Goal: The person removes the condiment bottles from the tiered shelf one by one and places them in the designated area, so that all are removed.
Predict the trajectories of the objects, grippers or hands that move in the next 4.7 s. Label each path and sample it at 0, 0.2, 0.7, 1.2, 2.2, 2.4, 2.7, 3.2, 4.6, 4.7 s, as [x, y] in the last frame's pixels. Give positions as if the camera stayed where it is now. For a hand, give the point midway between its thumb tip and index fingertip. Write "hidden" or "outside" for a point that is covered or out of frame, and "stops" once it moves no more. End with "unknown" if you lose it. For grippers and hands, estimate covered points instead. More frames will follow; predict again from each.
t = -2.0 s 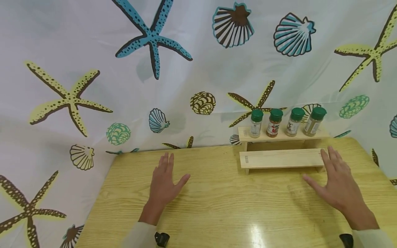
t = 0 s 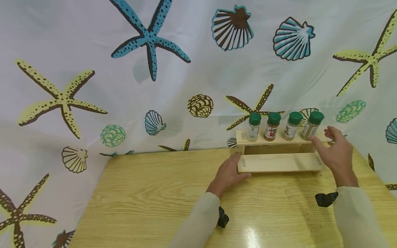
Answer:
green-capped bottle of brown seasoning: [312, 125] [312, 125] [312, 125] [312, 125] [313, 126] [315, 126] [319, 125] [321, 133] [320, 173] [320, 175]
right hand: [298, 129] [298, 127] [292, 123] [289, 123] [289, 125] [290, 126] [293, 125] [295, 133] [293, 167] [293, 169]

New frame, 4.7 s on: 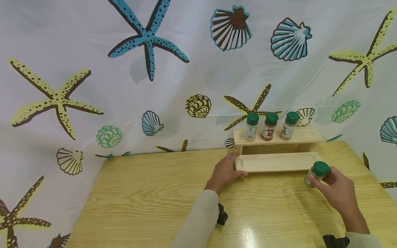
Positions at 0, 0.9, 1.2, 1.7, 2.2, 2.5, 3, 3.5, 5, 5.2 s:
green-capped bottle of brown seasoning: [317, 174] [312, 190] [313, 191] [315, 192] stops
right hand: [290, 168] [287, 182] [287, 183] [288, 183] [289, 175] [291, 162] [285, 143] [278, 131] [268, 125] [268, 125]

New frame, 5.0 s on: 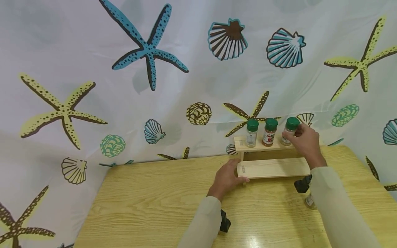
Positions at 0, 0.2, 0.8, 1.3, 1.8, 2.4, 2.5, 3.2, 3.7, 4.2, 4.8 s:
green-capped bottle with black-lettered label: [290, 130] [290, 130] [292, 129] [297, 128] [307, 131] [328, 143] [331, 146] [342, 166] [343, 179] [341, 187] [339, 193]
right hand: [268, 130] [268, 130] [270, 129] [275, 127] [284, 131] [302, 141] [305, 143] [315, 161] [316, 173] [315, 180] [314, 185]

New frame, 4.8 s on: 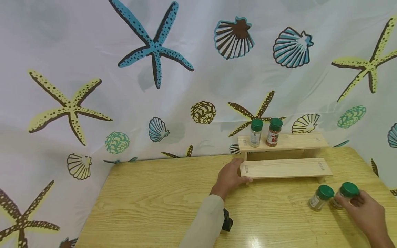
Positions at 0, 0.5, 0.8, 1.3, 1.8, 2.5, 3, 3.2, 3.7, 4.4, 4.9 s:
right hand: [318, 186] [318, 187] [317, 186] [321, 179] [313, 159] [279, 136] [263, 130] [260, 130] [255, 131] stops

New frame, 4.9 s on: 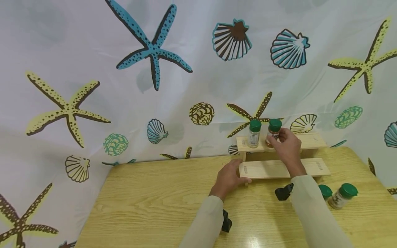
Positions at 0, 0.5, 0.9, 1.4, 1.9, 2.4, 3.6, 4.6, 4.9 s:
green-capped bottle of red spice: [273, 132] [280, 129] [288, 131] [298, 138] [312, 159] [327, 180] [330, 212] stops
right hand: [254, 132] [260, 130] [268, 131] [276, 138] [287, 156] [302, 174] [304, 203] stops

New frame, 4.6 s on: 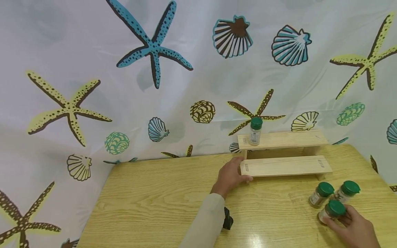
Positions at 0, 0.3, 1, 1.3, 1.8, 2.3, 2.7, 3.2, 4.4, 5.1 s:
green-capped bottle of white seasoning: [256, 131] [256, 131] [256, 131] [256, 131] [256, 131] [256, 131] [256, 131] [255, 130] [256, 130] [266, 126]
right hand: [304, 202] [304, 203] [315, 188] [309, 171] [291, 150] [262, 134] [246, 132] [238, 133] [240, 131] [248, 129]

